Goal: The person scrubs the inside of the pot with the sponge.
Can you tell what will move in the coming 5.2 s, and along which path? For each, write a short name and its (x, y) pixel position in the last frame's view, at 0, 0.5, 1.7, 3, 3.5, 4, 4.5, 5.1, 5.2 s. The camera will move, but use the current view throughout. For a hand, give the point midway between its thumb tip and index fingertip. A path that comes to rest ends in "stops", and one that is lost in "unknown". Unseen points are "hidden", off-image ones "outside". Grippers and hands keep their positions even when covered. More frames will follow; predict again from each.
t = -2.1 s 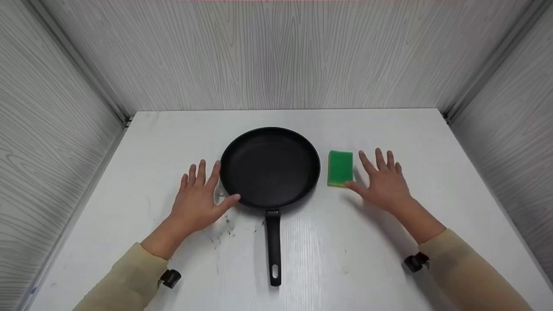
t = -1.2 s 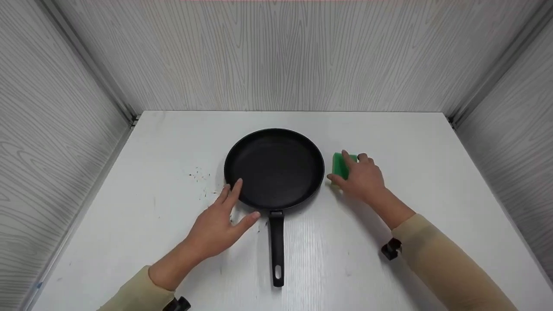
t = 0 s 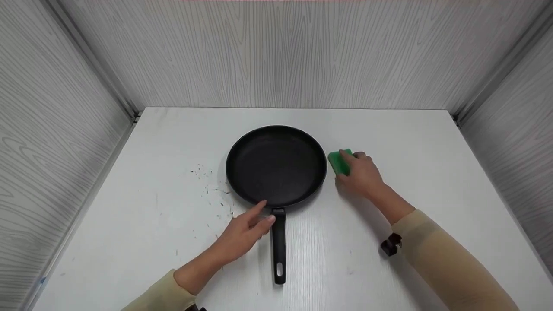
green and yellow sponge: (342, 165) (341, 163) (330, 150) (303, 172) (301, 178) (298, 189) (290, 195) (279, 199) (279, 199)
left hand: (266, 204) (263, 204) (274, 214) stops
right hand: (336, 158) (337, 156) (325, 145) (303, 169) (302, 176) (299, 186) (291, 191) (280, 195) (279, 196)

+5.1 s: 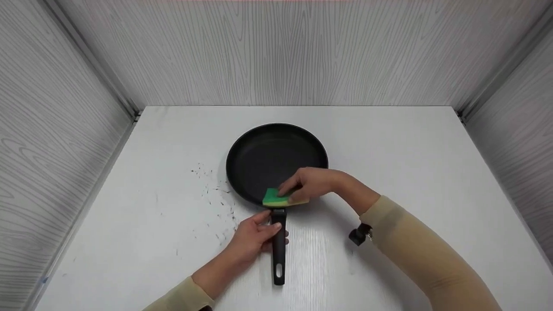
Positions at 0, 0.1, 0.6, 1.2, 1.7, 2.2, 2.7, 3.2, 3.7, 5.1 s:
green and yellow sponge: (280, 198) (279, 198) (274, 199) (266, 197) (260, 193) (252, 185) (247, 177) (242, 170) (243, 158) (254, 143)
right hand: (281, 194) (280, 195) (275, 195) (268, 195) (261, 193) (252, 185) (248, 179) (245, 171) (243, 160) (252, 144)

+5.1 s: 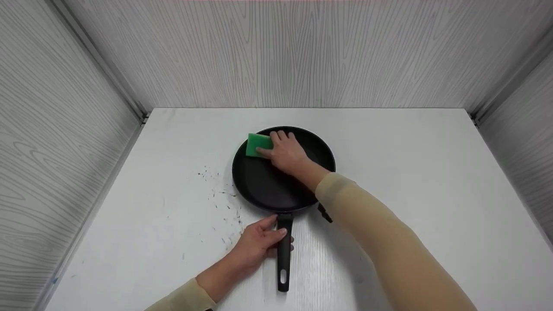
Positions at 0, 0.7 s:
green and yellow sponge: (261, 146) (271, 140)
right hand: (259, 147) (269, 141)

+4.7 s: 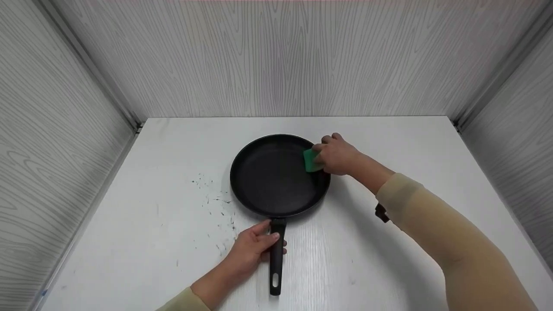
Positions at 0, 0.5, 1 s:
green and yellow sponge: (314, 160) (316, 166) (319, 173)
right hand: (315, 160) (318, 164) (318, 173)

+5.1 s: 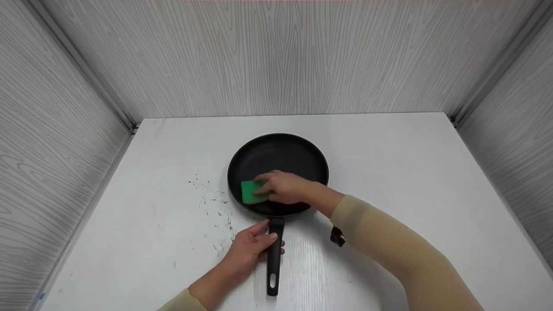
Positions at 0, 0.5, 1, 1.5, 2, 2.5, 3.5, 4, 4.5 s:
green and yellow sponge: (257, 192) (253, 182) (252, 177) (253, 173) (260, 163) (273, 157) (287, 157) (292, 161) (297, 169)
right hand: (257, 191) (253, 182) (250, 178) (252, 173) (258, 163) (271, 156) (286, 157) (291, 162) (297, 170)

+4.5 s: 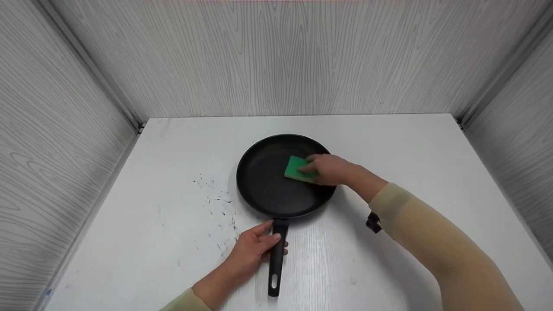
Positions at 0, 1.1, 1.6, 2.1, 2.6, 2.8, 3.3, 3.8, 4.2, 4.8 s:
green and yellow sponge: (301, 169) (300, 189) (295, 198) (289, 201) (277, 199) (272, 197) (263, 188) (262, 179) (271, 173) (283, 163)
right hand: (301, 171) (305, 189) (302, 196) (295, 200) (281, 199) (276, 198) (265, 187) (262, 181) unknown

